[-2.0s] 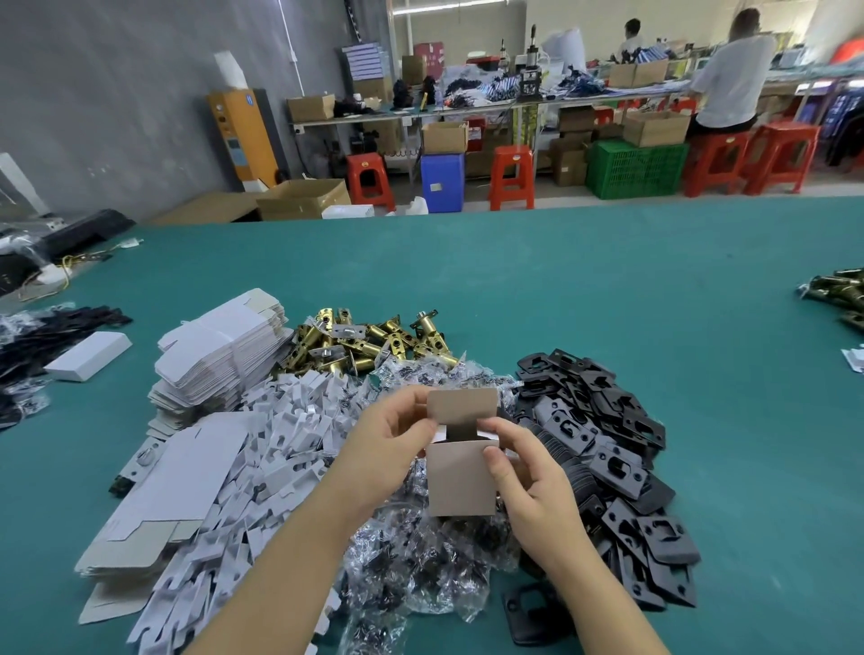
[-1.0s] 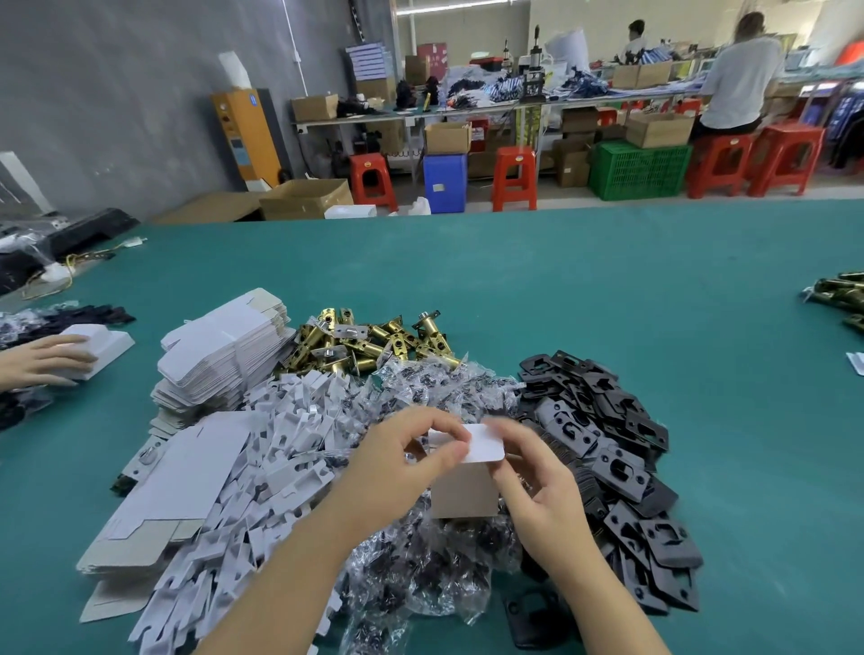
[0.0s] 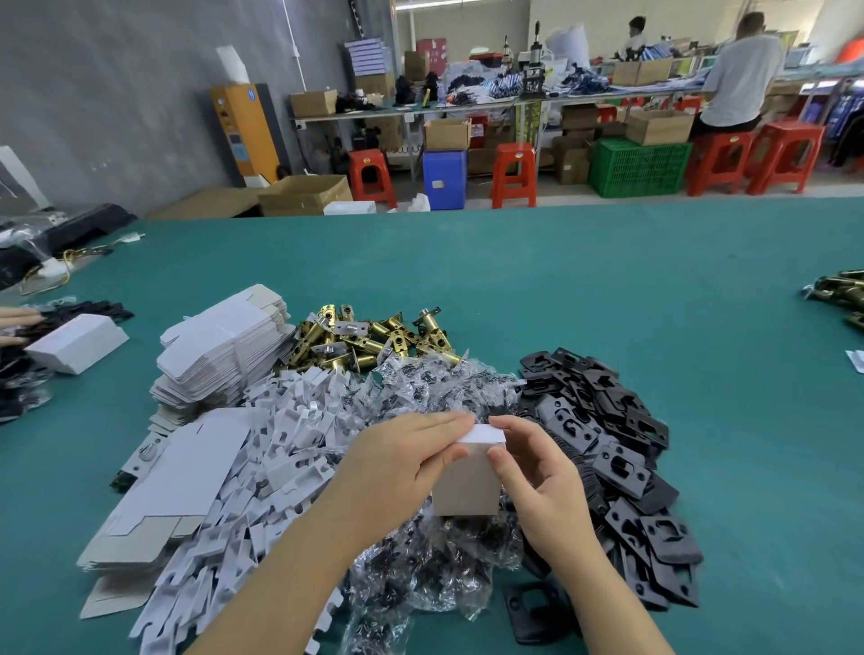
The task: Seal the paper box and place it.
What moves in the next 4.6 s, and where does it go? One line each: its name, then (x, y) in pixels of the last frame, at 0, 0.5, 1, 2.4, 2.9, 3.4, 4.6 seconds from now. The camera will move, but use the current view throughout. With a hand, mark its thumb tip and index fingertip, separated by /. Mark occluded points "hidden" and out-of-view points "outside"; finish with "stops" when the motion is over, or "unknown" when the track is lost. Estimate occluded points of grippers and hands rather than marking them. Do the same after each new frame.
left hand: (462, 444)/(470, 413) (467, 443)/(475, 417) (468, 442)/(480, 421) (458, 444)/(488, 423) (459, 454)/(493, 425) (487, 444)/(499, 427) (479, 473)/(502, 432)
right hand: (492, 445)/(488, 418) (497, 443)/(488, 424) (499, 442)/(488, 425) (496, 447)/(487, 423) (497, 454)/(485, 423) (480, 459)/(487, 416) (496, 437)/(471, 416)

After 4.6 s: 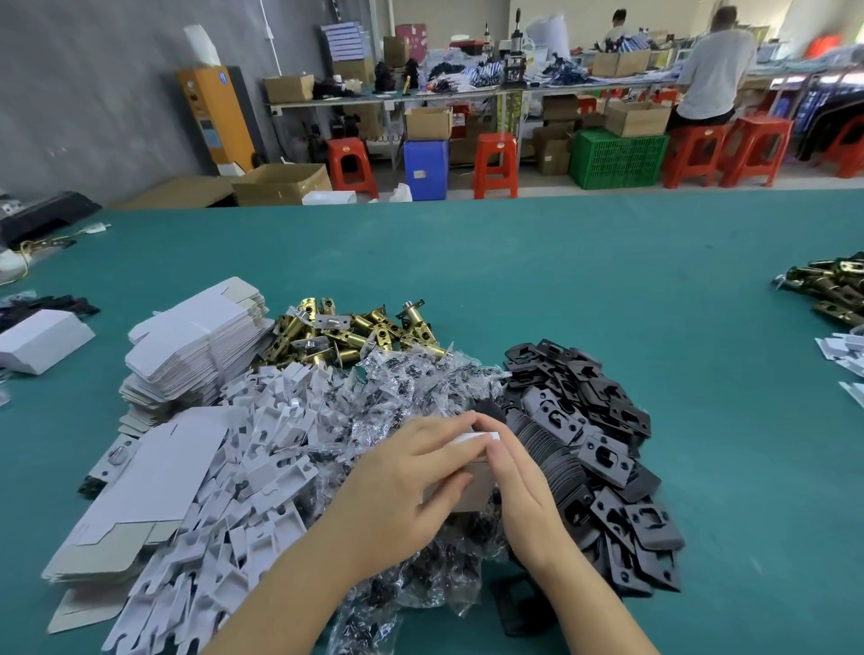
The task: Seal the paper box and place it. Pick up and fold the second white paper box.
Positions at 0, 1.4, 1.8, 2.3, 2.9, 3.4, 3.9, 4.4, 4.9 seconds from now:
small white paper box: (467, 474) (440, 444) (481, 316) (467, 321) stops
white folding paper box: (142, 488) (142, 488) (142, 488) (142, 488) (142, 488) (142, 488) (134, 481) (131, 481) (351, 438)
left hand: (467, 469)/(489, 427) (417, 399)/(427, 416) (412, 404)/(411, 377) (408, 404)/(414, 376) (408, 398)/(414, 394) (204, 434)/(210, 431) (223, 443)/(194, 440) (202, 431)/(208, 386) (290, 420)/(289, 374)
right hand: (484, 432)/(458, 410) (416, 501)/(450, 409) (466, 341)/(497, 303) (461, 332)/(479, 309) (403, 340)/(407, 327) (380, 438)/(390, 408) (381, 438)/(392, 412) (384, 438)/(395, 415) (349, 413)/(353, 400)

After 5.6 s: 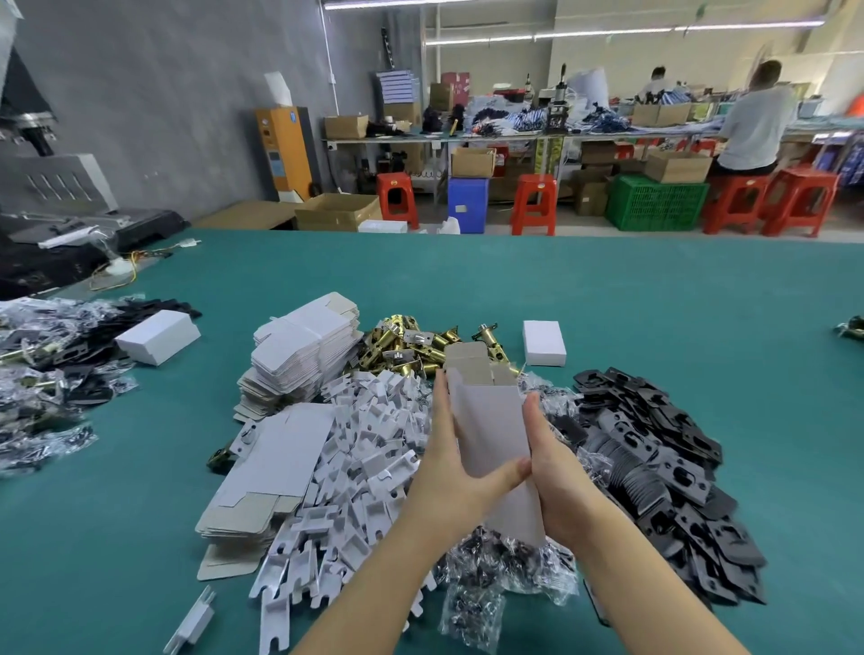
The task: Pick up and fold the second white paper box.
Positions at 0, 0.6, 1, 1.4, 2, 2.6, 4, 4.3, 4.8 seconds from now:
white folding paper box: (493, 443) (502, 461) (510, 458) (506, 446) (508, 447) (514, 443) (518, 474) (514, 489) (516, 501)
left hand: (541, 462)/(439, 366) (508, 438)/(482, 415) (522, 438)/(490, 437) (488, 419)/(459, 350) (500, 421)/(453, 366) (504, 432)/(506, 417) (485, 417)/(494, 408) (478, 408)/(466, 394) (484, 432)/(504, 417)
right hand: (523, 391)/(474, 406) (520, 406)/(472, 416) (511, 403)/(467, 428) (529, 405)/(492, 410) (527, 405)/(506, 397) (533, 403)/(525, 395) (537, 430)/(526, 406) (527, 434)/(516, 408) (532, 443)/(513, 417)

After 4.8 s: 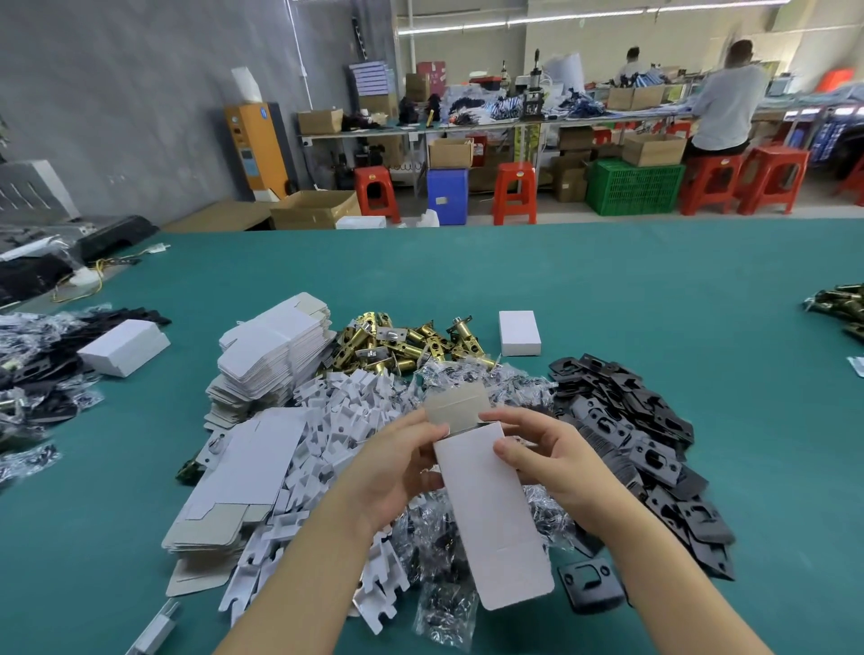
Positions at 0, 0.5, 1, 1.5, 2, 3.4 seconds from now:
white folding paper box: (487, 496) (489, 511) (492, 516) (496, 510) (499, 507) (517, 513)
left hand: (451, 428)/(470, 412) (455, 449)/(472, 424) (459, 418)/(478, 410) (472, 441)/(482, 420) (464, 412)/(487, 420) (484, 433)/(491, 419)
right hand: (494, 438)/(478, 412) (488, 449)/(484, 405) (491, 450)/(479, 425) (501, 437)/(492, 419) (502, 435)/(497, 415) (513, 447)/(476, 482)

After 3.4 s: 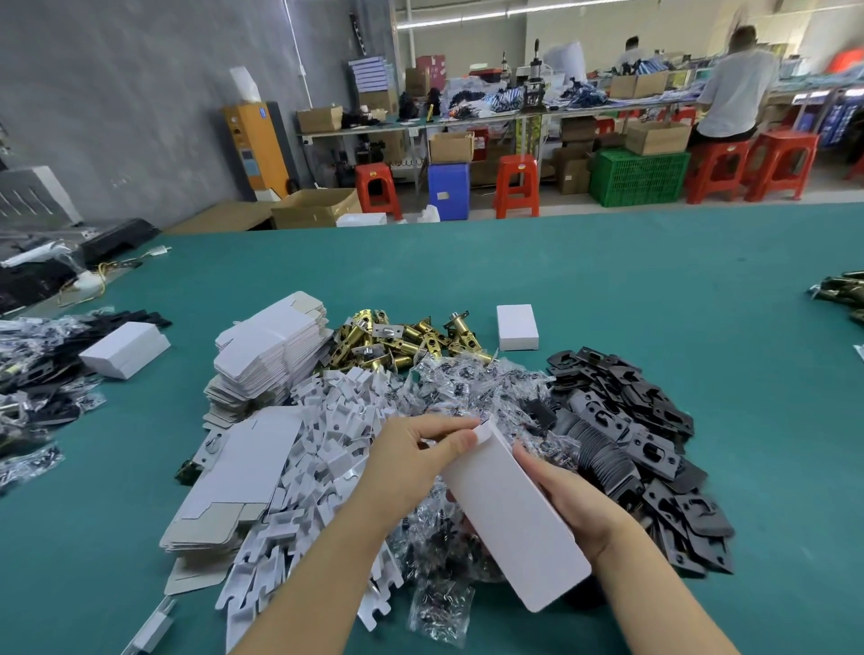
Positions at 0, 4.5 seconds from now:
white folding paper box: (509, 509) (527, 487)
left hand: (475, 429)/(481, 415) (497, 514)/(524, 433)
right hand: (504, 443)/(470, 478) (512, 451)/(476, 455)

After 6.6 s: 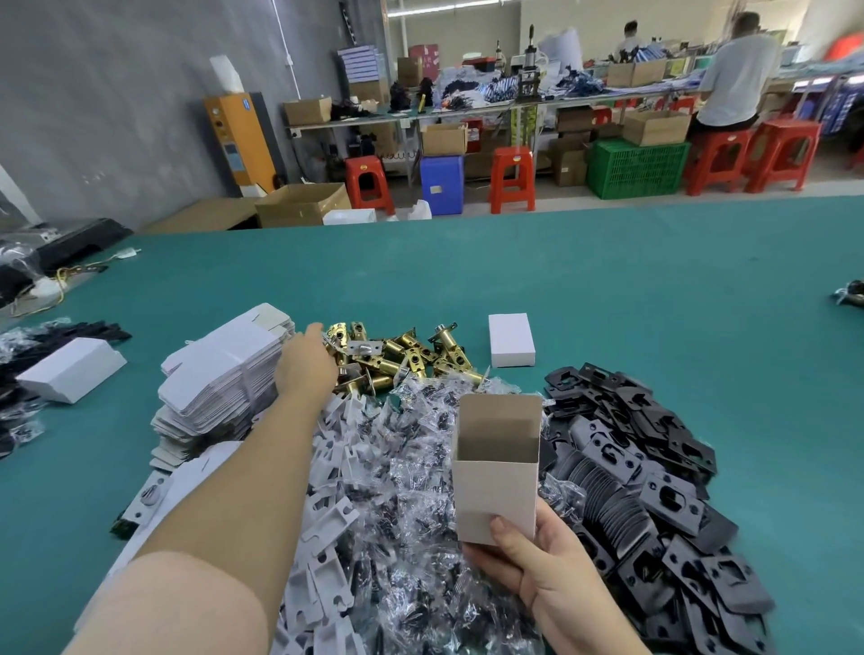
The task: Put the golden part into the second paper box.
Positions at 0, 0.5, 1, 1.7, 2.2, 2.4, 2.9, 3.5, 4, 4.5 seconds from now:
white folding paper box: (497, 471) (501, 466) (514, 467) (507, 471) (495, 475) (498, 475) (498, 477) (495, 481) (484, 482) (487, 479)
golden metal latch: (319, 344) (386, 354) (430, 474) (427, 456) (450, 376) (487, 420) (484, 460) hidden hidden hidden
left hand: (317, 357)/(317, 325) (386, 371)/(395, 315) (424, 475)/(432, 424) (421, 441)/(412, 437) (413, 332)/(406, 343) (473, 390)/(464, 393) (518, 439)/(482, 430) (501, 460)/(474, 468) (380, 371)/(404, 389) (335, 492)/(338, 472)
right hand: (485, 547)/(483, 499) (488, 540)/(485, 498) (500, 534)/(490, 499) (496, 536)/(489, 497) (488, 539)/(484, 499) (491, 541)/(486, 500) (489, 539)/(484, 498) (487, 540)/(483, 497) (480, 544)/(479, 500) (482, 548)/(482, 503)

